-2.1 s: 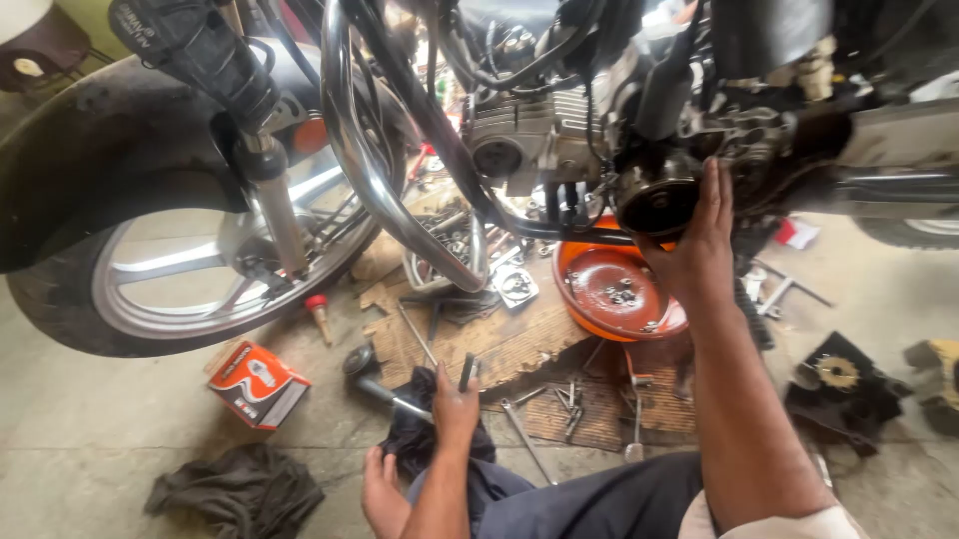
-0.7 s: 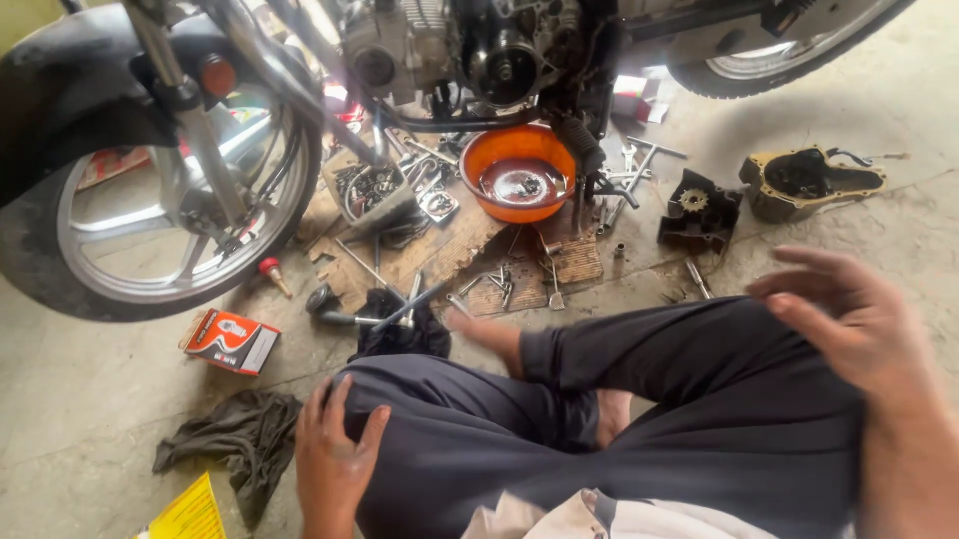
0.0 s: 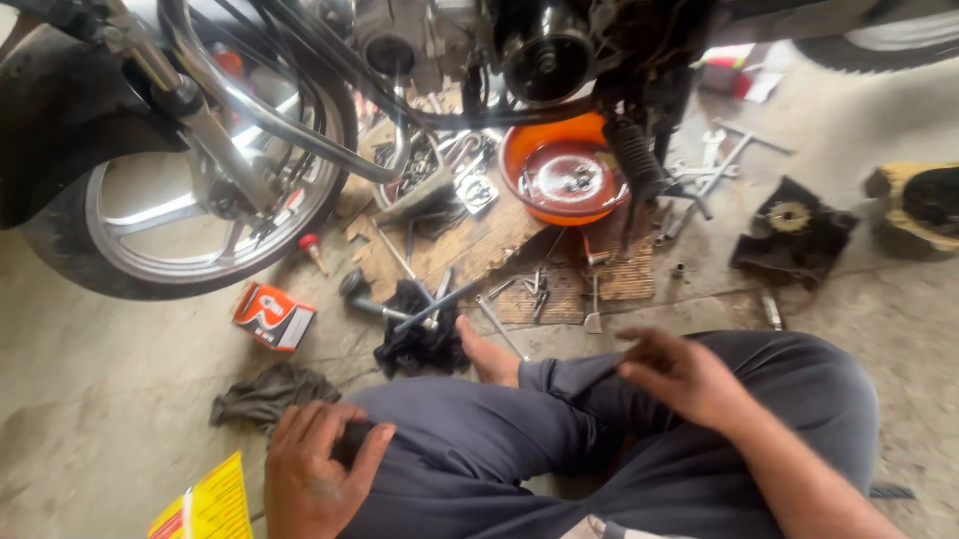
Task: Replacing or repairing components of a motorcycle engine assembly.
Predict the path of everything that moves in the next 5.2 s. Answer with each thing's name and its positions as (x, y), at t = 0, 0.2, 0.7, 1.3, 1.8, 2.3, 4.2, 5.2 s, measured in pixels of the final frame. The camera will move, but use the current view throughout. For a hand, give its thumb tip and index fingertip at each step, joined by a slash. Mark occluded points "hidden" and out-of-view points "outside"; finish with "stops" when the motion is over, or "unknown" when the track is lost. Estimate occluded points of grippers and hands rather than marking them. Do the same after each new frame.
left hand: (387, 426)/(357, 424) (393, 384)/(363, 365) (408, 305)/(390, 301) (401, 327)/(383, 337) (400, 330)/(380, 340) stops
right hand: (629, 374)/(620, 338) (616, 398)/(608, 363) (618, 364)/(617, 345) (651, 343)/(661, 330) (743, 339)/(760, 321) (901, 386)/(923, 378) unknown

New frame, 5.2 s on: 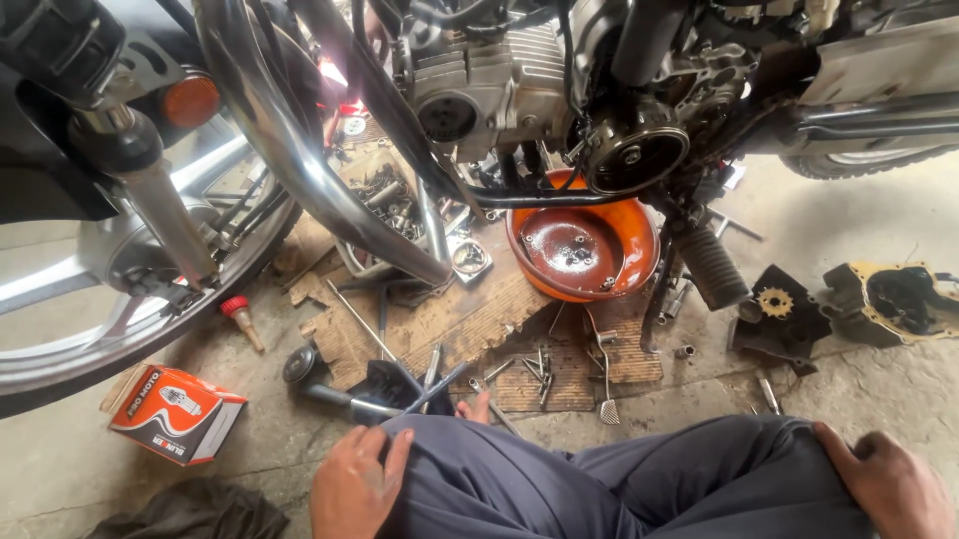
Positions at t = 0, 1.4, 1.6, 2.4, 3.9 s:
left hand: (407, 434)/(383, 442) (414, 456)/(385, 460) (423, 441)/(386, 430) (433, 297)/(408, 271) (560, 365)/(533, 364)

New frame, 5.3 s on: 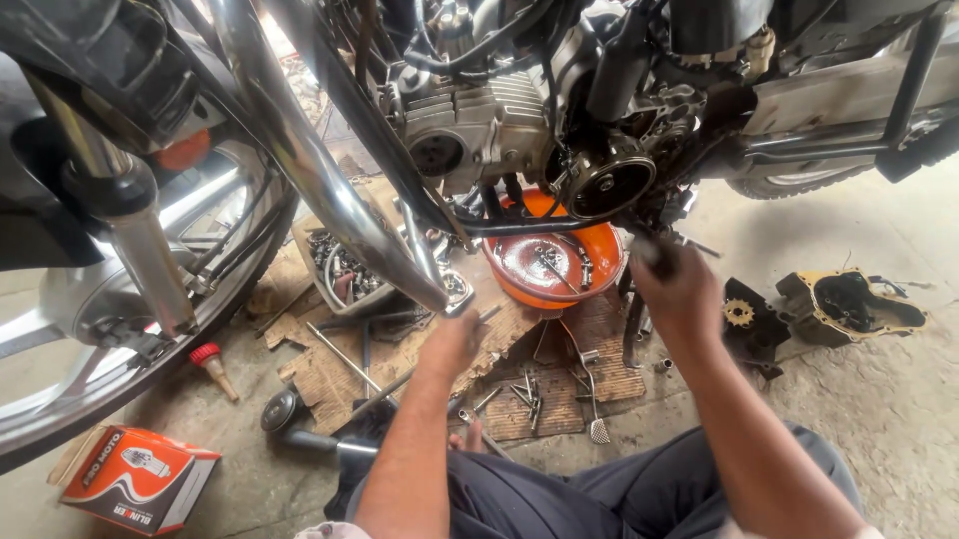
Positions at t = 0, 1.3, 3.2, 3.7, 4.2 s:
long steel bar: (412, 373) (386, 352) stops
left hand: (489, 329)/(480, 328) (438, 298)/(428, 296) (599, 204)/(629, 211) (564, 301)/(574, 305) (393, 190)/(392, 191)

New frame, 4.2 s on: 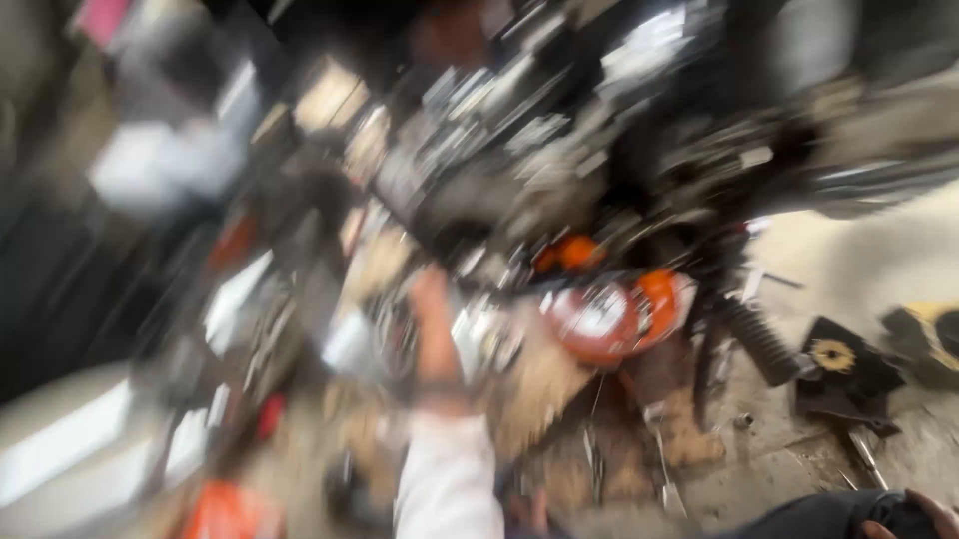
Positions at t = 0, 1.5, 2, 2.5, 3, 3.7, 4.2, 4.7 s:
ball-peen hammer: hidden (499, 402) (697, 388) (665, 349) (662, 354) (657, 344) (673, 333) (759, 467)
left hand: (438, 267)/(438, 268) (515, 500)/(522, 447) (590, 292)/(621, 297) (607, 266)/(630, 269) (612, 269)/(634, 268) (611, 267)/(635, 269) (614, 268)/(643, 270) (574, 410)/(570, 406)
right hand: (855, 513)/(901, 489) (759, 525)/(766, 463) (656, 419)/(658, 433) (627, 371)/(627, 378) (630, 380)/(630, 383) (629, 376)/(626, 382) (645, 374)/(650, 388) (787, 486)/(799, 472)

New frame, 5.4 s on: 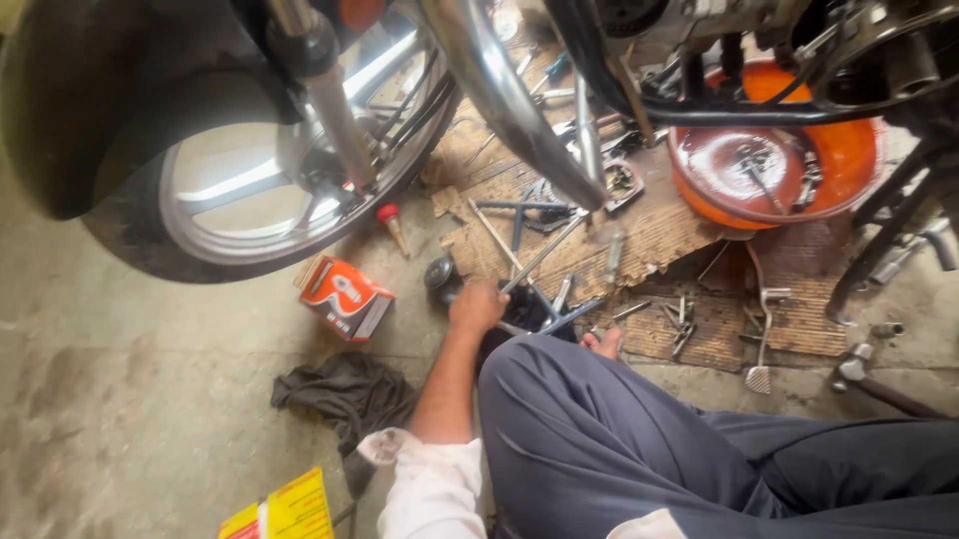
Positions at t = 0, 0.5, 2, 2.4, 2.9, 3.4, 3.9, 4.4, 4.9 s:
blue-handled T-wrench: (512, 260) (512, 260) (463, 265) (455, 267) stops
long steel bar: (542, 252) (557, 241) (525, 213) (503, 237) hidden hidden hidden outside outside
left hand: (507, 297)/(497, 294) (545, 280)/(531, 272) (483, 275)/(467, 268) (588, 213)/(587, 194) (616, 288)/(636, 266) (779, 332)/(779, 274) (535, 220)/(530, 221) (674, 230)/(676, 224) (756, 243)/(750, 222)
right hand: (622, 333)/(589, 338) (630, 330)/(596, 338) (849, 333)/(829, 357) (935, 391)/(958, 401) (809, 408)/(812, 373) (952, 392)/(937, 359) (955, 420)/(902, 357) outside (945, 161)/(943, 116)

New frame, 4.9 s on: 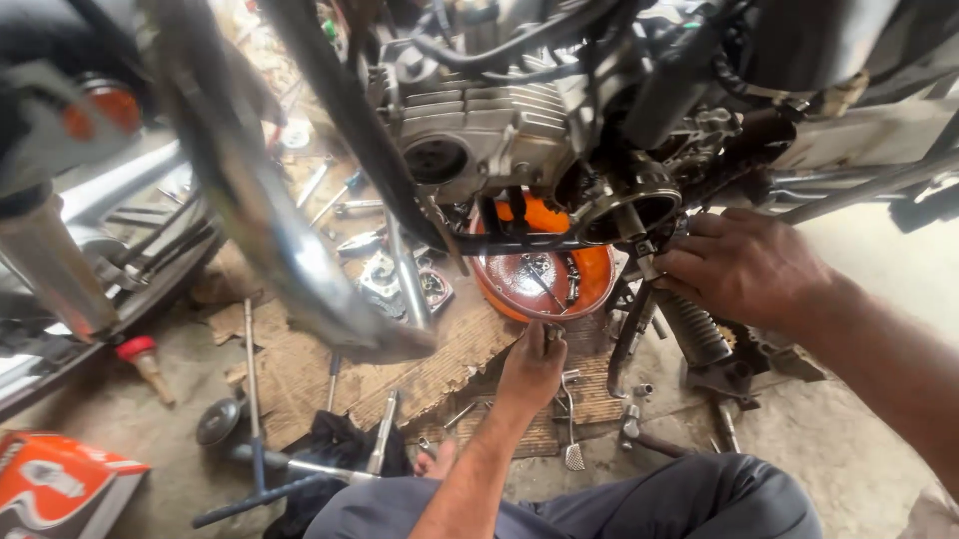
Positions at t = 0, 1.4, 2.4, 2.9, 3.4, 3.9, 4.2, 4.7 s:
long steel bar: (839, 202) (862, 112) (725, 159) (710, 160) (683, 136) (676, 127) (679, 122) (689, 130)
cylindrical steel puller socket: (629, 225) (624, 236) (610, 233) (689, 255) (644, 222) (637, 228) (634, 225) (634, 212)
left hand: (557, 341)/(550, 323) (643, 272)/(636, 278) (617, 344)/(616, 329) (642, 273)/(620, 226) (668, 227)/(679, 195) (657, 241)/(691, 197) stops
right hand: (665, 289)/(657, 259) (643, 272)/(667, 247) (632, 398)/(637, 353) (683, 277)/(692, 246) (652, 241)/(664, 204) (653, 248)/(659, 211) (653, 246)/(653, 212) (651, 238)/(649, 206)

